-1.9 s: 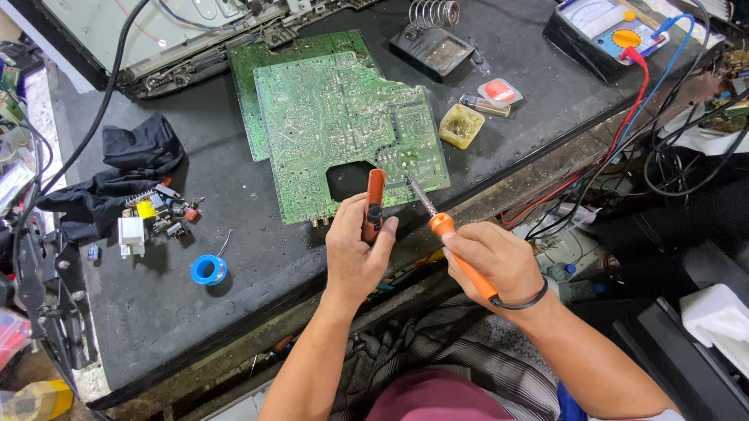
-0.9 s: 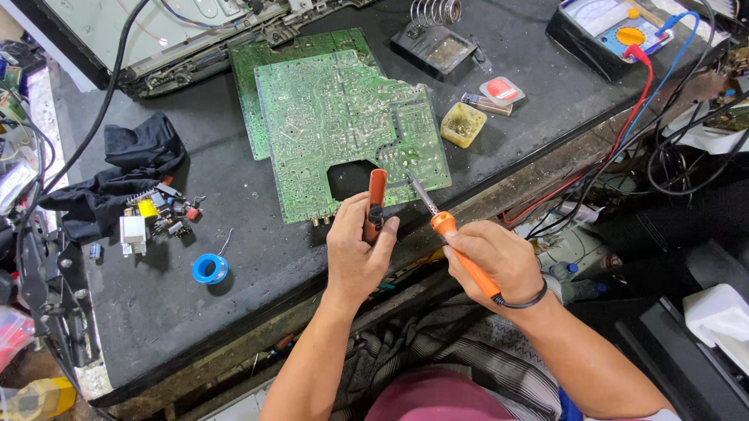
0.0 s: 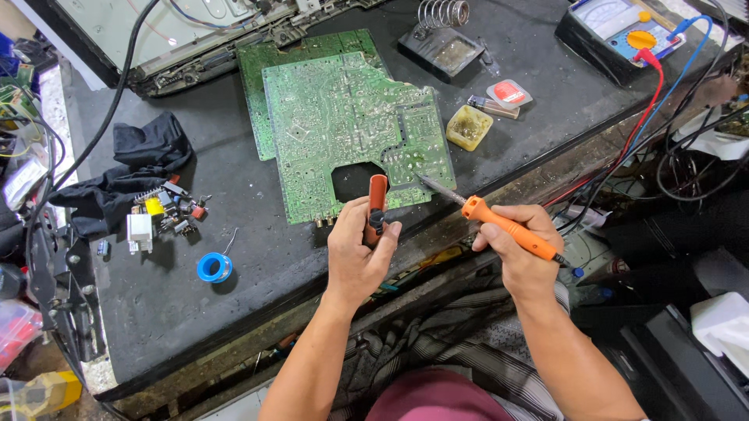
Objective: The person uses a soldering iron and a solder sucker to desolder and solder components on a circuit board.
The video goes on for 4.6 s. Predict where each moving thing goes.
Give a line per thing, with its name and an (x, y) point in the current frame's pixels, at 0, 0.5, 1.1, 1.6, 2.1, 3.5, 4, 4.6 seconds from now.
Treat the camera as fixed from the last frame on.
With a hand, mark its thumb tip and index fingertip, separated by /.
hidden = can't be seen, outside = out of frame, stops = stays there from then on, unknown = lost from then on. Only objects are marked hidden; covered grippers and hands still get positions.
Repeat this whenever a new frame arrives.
orange soldering iron: (483, 214) (480, 217) (482, 219) (483, 214) (482, 214) (516, 222) (493, 217) (487, 227)
red and black solder sucker: (376, 215) (376, 217) (377, 216) (380, 216) (360, 211) (378, 151) (362, 233) (372, 229)
left hand: (394, 223)/(385, 211) (393, 223)/(384, 214) (394, 224)/(385, 218) (396, 221)/(387, 215) (382, 220)/(384, 204) (408, 168)/(415, 143) (356, 219)/(382, 222) (393, 237)/(359, 196)
right hand: (488, 226)/(497, 209) (485, 230)/(496, 213) (485, 232)/(497, 215) (488, 227)/(500, 208) (484, 228)/(495, 209) (523, 234)/(534, 221) (500, 225)/(505, 213) (497, 234)/(501, 223)

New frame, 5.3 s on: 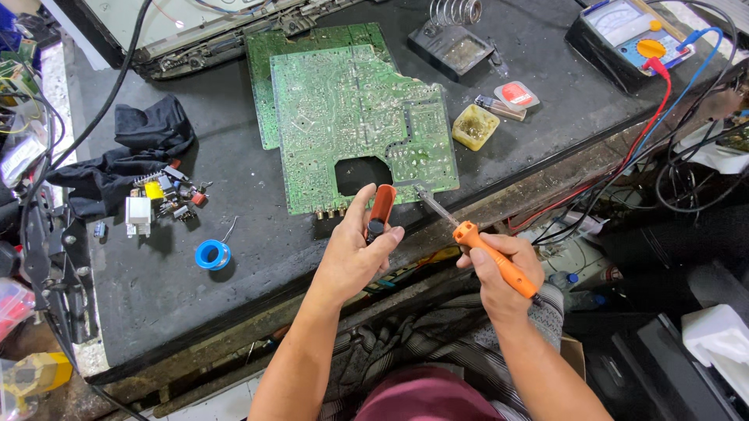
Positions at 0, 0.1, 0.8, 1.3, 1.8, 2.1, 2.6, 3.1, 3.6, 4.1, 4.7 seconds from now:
orange soldering iron: (473, 240) (474, 240) (478, 236) (462, 243) (471, 239) (474, 235) (474, 235) (475, 237) (508, 239) (490, 230) (470, 239)
red and black solder sucker: (377, 223) (378, 224) (382, 225) (383, 223) (384, 224) (365, 207) (372, 138) (380, 141) (364, 207) (362, 234) (369, 214)
left hand: (397, 231)/(372, 189) (399, 231)/(373, 188) (399, 233)/(377, 190) (400, 232)/(377, 190) (403, 233)/(379, 190) (389, 215)/(396, 190) (394, 144)/(393, 122) (401, 144)/(401, 127) (401, 222)/(406, 207) (356, 219)/(379, 215) (387, 221)/(368, 185)
right hand: (476, 249)/(487, 237) (477, 248)/(488, 236) (483, 243)/(491, 232) (455, 258)/(467, 246) (472, 247)/(485, 233) (473, 243)/(487, 228) (481, 239)/(493, 225) (482, 240)/(492, 226) (517, 249)/(524, 233) (496, 237)/(500, 223) (468, 257)/(466, 243)

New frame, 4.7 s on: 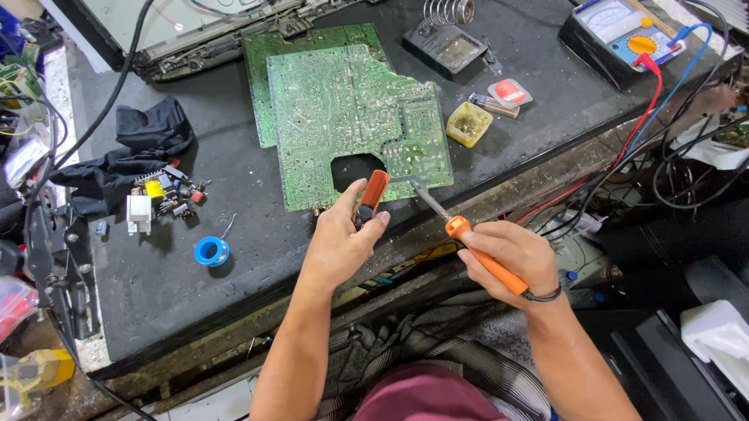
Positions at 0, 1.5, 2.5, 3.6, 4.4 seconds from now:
orange soldering iron: (465, 234) (467, 232) (481, 226) (464, 246) (479, 234)
left hand: (383, 217)/(365, 183) (386, 217)/(378, 190) stops
right hand: (463, 252)/(460, 238) (469, 251)/(464, 243) (488, 233)/(492, 218) (461, 258)/(475, 246) (481, 245)/(489, 227)

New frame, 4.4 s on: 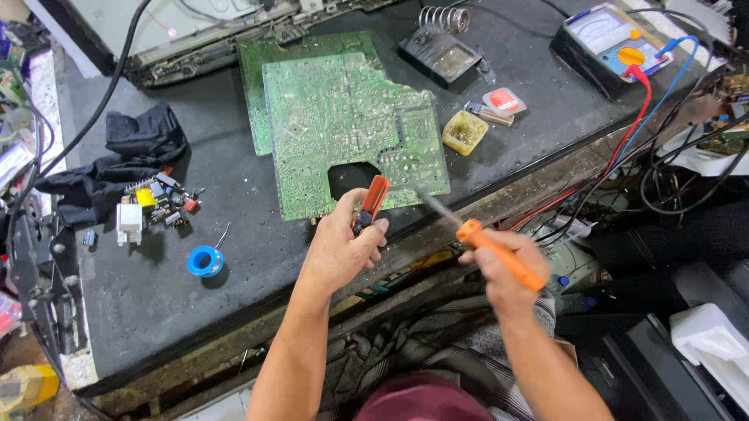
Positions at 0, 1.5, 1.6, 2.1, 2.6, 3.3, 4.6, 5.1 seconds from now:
orange soldering iron: (477, 237) (478, 234) (474, 237) (469, 243) (465, 248) (470, 241) (482, 230) (477, 230)
red and black solder sucker: (366, 215) (363, 214) (364, 214) (371, 214) (367, 208) (392, 130) (358, 227) (365, 167)
left hand: (384, 224)/(375, 198) (381, 222)/(373, 198) (382, 222)/(374, 198) (386, 225)/(379, 200) (383, 228)/(378, 203) (416, 143)/(414, 121) (349, 214)/(374, 215) (384, 174)/(383, 153)
right hand: (480, 248)/(487, 230) (486, 242)/(490, 229) (482, 249)/(488, 234) (472, 254)/(481, 238) (462, 261)/(475, 244) (470, 254)/(480, 238) (488, 240)/(494, 225) (484, 241)/(489, 225)

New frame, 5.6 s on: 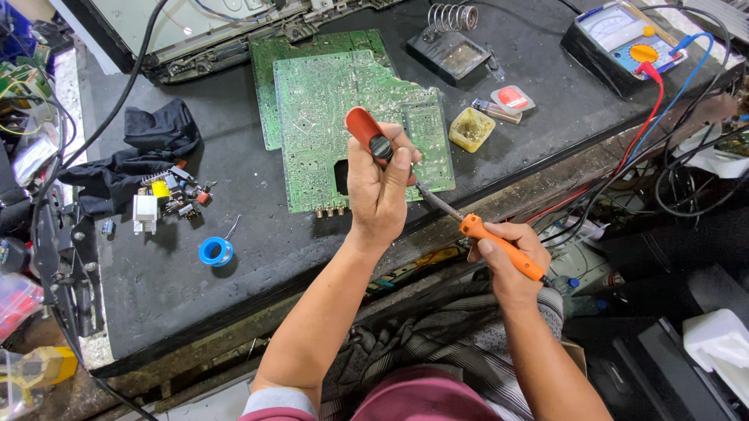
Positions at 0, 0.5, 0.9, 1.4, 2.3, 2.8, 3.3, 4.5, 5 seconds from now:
orange soldering iron: (479, 232) (503, 235) (485, 231) (478, 228) (493, 229) (484, 228) (480, 228) (482, 220) (478, 214)
red and black solder sucker: (380, 147) (395, 182) (355, 215) (347, 182) (371, 178) (365, 200) (366, 158) (362, 200) (350, 158)
left hand: (401, 154)/(398, 132) (420, 186)/(425, 169) (329, 208)/(379, 232) (364, 183)/(361, 160) (398, 180)/(401, 164) (357, 188)/(375, 189) (387, 162)/(385, 141) (348, 188)/(379, 196) (365, 159)/(360, 138)
right hand: (484, 242)/(493, 225) (510, 245)/(517, 232) (493, 242)/(499, 228) (485, 239)/(492, 225) (499, 241)/(506, 225) (492, 237)/(497, 225) (489, 239)/(494, 225) (488, 229)/(493, 215) (483, 223)/(490, 210)

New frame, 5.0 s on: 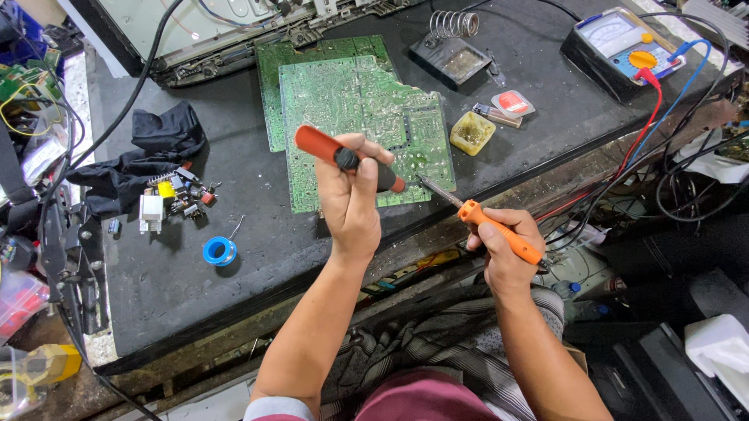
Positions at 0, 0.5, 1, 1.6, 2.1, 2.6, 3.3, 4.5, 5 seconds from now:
orange soldering iron: (477, 216) (478, 217) (477, 219) (488, 183) (464, 173) (469, 148) (467, 166) (482, 187) (484, 211)
red and black solder sucker: (351, 159) (369, 140) (388, 139) (240, 181) (285, 190) stops
light green circuit board with cutout: (363, 129) (363, 129) (363, 129) (363, 129) (363, 129) (350, 108) (353, 118) (362, 131) (362, 131)
left hand: (367, 160)/(361, 140) (387, 145)/(382, 125) (413, 150)/(413, 136) (253, 187)/(219, 151) (405, 243)/(406, 231) (394, 181)/(402, 163) (406, 183)/(396, 175) (390, 217)/(401, 208) (394, 218)/(405, 211)
right hand: (483, 224)/(489, 212) (484, 225)/(491, 214) (483, 227)/(490, 215) (466, 205)/(476, 189) (451, 195)/(449, 179) (444, 173)/(455, 156) (443, 186)/(453, 173) (455, 206)/(466, 193) (456, 230)/(469, 220)

